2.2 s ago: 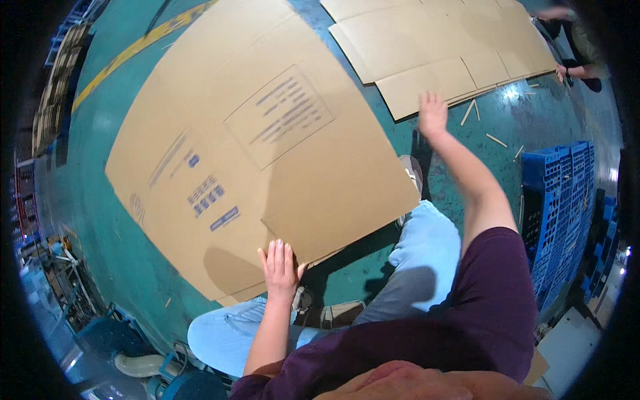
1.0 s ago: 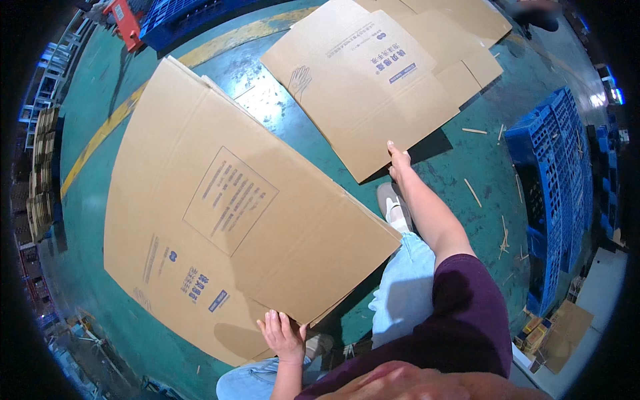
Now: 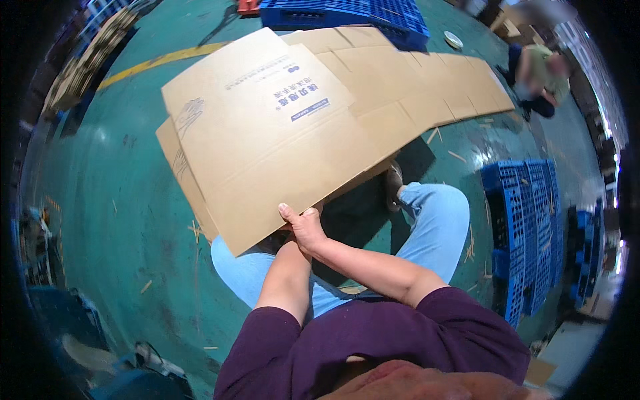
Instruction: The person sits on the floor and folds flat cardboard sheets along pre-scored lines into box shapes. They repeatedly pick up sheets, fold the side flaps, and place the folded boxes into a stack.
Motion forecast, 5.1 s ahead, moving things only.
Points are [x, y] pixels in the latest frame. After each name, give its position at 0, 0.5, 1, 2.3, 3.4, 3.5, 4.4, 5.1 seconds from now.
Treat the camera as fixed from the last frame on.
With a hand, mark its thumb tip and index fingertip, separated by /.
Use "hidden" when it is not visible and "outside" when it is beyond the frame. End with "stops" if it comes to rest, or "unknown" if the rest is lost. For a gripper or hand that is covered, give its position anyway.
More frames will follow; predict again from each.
printed brown cardboard box sheet: [310, 118] [306, 126] [308, 123] [326, 117] [288, 150] [293, 153] stops
left hand: [328, 193]/[314, 178] [339, 234]/[335, 215] [332, 197]/[328, 172] [326, 202]/[319, 181] [197, 167]/[185, 174] [187, 163]/[188, 173] [168, 158]/[171, 175] [304, 177]/[290, 156]
right hand: [279, 209]/[279, 205] [255, 229]/[257, 235] [282, 259]/[292, 264] [447, 130]/[452, 123] [356, 98]/[372, 84] [359, 88]/[368, 80] [351, 83]/[365, 81] [339, 102]/[349, 86]

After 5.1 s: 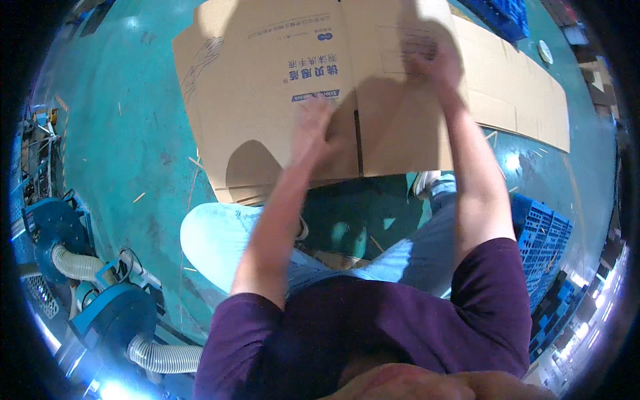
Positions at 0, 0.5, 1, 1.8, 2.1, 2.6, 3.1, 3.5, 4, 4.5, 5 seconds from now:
printed brown cardboard box sheet: [330, 90] [340, 62] [317, 87] [299, 89] [299, 80] [286, 78] [298, 81] stops
printed brown cardboard box sheet: [512, 88] [512, 88] [512, 88] [512, 88] [512, 88] [516, 89] [494, 88] [485, 76] [489, 49] [389, 61] [362, 65]
left hand: [335, 135]/[328, 104] [368, 165]/[369, 138] [371, 154]/[371, 128] [355, 156]/[353, 134] [350, 155]/[347, 135] [344, 158]/[335, 137] [348, 159]/[346, 138] [350, 160]/[349, 136] [359, 152]/[359, 130] [363, 187]/[367, 171] [411, 165]/[418, 148]
right hand: [415, 60]/[435, 46] [385, 128]/[392, 109] [452, 42]/[446, 51] [431, 43]/[432, 44] [469, 124]/[480, 119] [476, 114]/[479, 106] [507, 147]/[504, 150] [475, 112]/[471, 111] [520, 139]/[514, 126] [313, 164]/[303, 178] [516, 142]/[508, 141]

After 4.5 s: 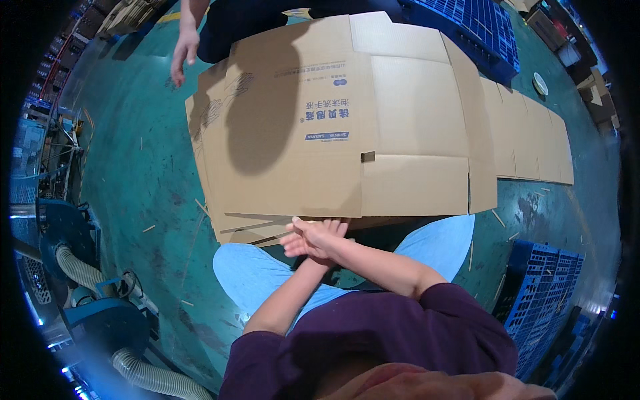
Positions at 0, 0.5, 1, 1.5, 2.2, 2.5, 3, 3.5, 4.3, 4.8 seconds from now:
printed brown cardboard box sheet: [355, 125] [351, 127] [318, 131] [313, 132] [312, 151] [315, 146] [339, 131] stops
printed brown cardboard box sheet: [530, 135] [530, 135] [530, 135] [530, 135] [530, 135] [530, 135] [530, 135] [511, 135] [494, 151] [496, 116]
left hand: [347, 242]/[350, 227] [380, 219]/[383, 202] [346, 203]/[347, 192] [344, 215]/[345, 208] [348, 215]/[346, 196] [350, 213]/[349, 195] [331, 220]/[328, 192] [328, 221]/[316, 195] [327, 221]/[324, 192] [333, 219]/[333, 187]
right hand: [297, 218]/[288, 230] [503, 185]/[496, 185] [418, 171]/[413, 150] [370, 204]/[361, 189] [367, 192]/[353, 169] [335, 164]/[322, 142] [474, 167]/[481, 158] [460, 153]/[462, 149] [496, 207]/[494, 212] [515, 170]/[513, 160]

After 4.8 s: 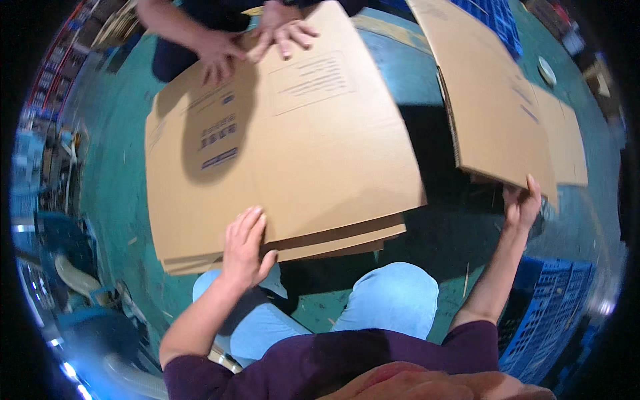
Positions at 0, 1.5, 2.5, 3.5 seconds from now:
printed brown cardboard box sheet: [490, 100] [274, 147] [203, 177] [244, 164]
left hand: [270, 254]/[263, 217] [272, 247]/[271, 235] [252, 223]/[242, 205] [143, 168]/[149, 179]
right hand: [524, 177]/[520, 163] [525, 176]/[521, 169] [344, 194]/[337, 166] [359, 77]/[378, 79]

